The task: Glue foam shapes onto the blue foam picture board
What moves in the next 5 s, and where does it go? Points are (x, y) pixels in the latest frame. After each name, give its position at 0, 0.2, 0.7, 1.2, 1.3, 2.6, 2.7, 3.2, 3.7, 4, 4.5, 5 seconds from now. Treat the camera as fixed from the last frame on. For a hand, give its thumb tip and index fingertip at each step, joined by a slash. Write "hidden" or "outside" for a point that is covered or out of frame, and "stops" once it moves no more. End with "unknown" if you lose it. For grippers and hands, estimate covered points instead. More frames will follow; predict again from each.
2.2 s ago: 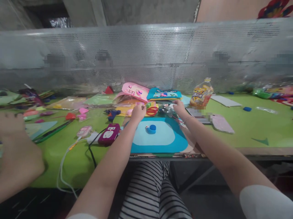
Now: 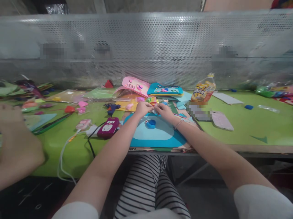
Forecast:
left hand: (156, 108)/(153, 109) (155, 109)/(153, 110) (157, 112)/(155, 111) (158, 110)/(155, 111) (158, 110)/(155, 111) (155, 104)/(152, 108) (155, 103)/(151, 107) (158, 104)/(156, 110) (157, 102)/(156, 107) (157, 101)/(156, 108) (156, 99)/(154, 105) (162, 110)/(158, 103)

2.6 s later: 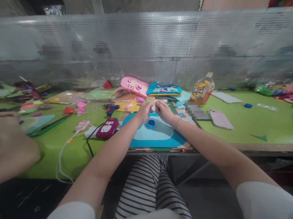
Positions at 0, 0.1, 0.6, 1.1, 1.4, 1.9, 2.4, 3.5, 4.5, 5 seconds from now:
left hand: (155, 103)/(151, 108) (154, 103)/(150, 107) (157, 104)/(155, 109) (156, 101)/(155, 107) (156, 101)/(155, 108) (155, 99)/(153, 105) (161, 110)/(157, 103) (159, 114)/(155, 110) (158, 112)/(154, 109) (158, 109)/(152, 108)
right hand: (156, 102)/(158, 107) (156, 102)/(158, 107) (156, 104)/(157, 108) (155, 102)/(158, 107) (155, 102)/(157, 108) (155, 102)/(159, 108) (157, 104)/(159, 107) (155, 111)/(158, 111) (155, 109)/(157, 112) (165, 96)/(166, 106)

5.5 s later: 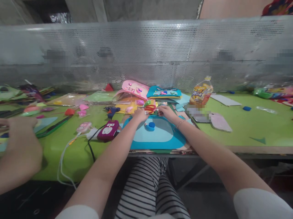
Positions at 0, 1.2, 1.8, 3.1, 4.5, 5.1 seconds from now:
right hand: (157, 109)/(157, 110) (155, 112)/(154, 111) (158, 112)/(155, 110) (153, 109)/(155, 113) (154, 108)/(154, 110) (166, 102)/(165, 103)

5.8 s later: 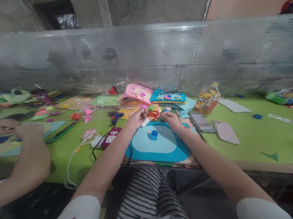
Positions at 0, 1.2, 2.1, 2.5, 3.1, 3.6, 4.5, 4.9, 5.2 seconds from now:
left hand: (144, 108)/(145, 110) (149, 113)/(148, 111) (145, 125)/(145, 125) (141, 131)/(139, 135) (137, 132)/(139, 131) (142, 128)/(143, 131) (146, 130)/(147, 131) stops
right hand: (161, 115)/(160, 115) (159, 117)/(159, 117) (151, 123)/(152, 123) (149, 123)/(150, 124) (150, 124)/(149, 124) (150, 125)/(149, 124) (150, 126)/(148, 130) stops

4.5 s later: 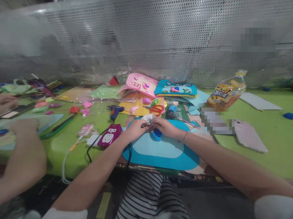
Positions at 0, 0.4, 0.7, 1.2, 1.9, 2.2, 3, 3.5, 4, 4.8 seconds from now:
right hand: (153, 124)/(151, 128) (154, 124)/(150, 126) (155, 125)/(152, 126) (154, 126)/(152, 127) (154, 126)/(152, 128) (156, 126)/(152, 129) (156, 125)/(153, 126) (156, 126)/(151, 129) (159, 127)/(151, 131) (162, 127)/(152, 126)

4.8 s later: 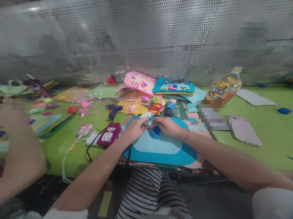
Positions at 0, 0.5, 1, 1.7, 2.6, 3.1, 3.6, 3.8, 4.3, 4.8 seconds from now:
left hand: (144, 128)/(150, 122) (145, 127)/(149, 125) (155, 138)/(155, 126) (154, 138)/(153, 126) (155, 144)/(153, 130) (155, 144)/(153, 132) stops
right hand: (160, 124)/(151, 124) (159, 127)/(150, 128) (157, 144)/(150, 127) (158, 137)/(151, 131) (162, 135)/(154, 134) (159, 137)/(152, 136) (160, 137)/(153, 133) (160, 138)/(152, 134) (170, 110)/(167, 103) (168, 106)/(169, 104)

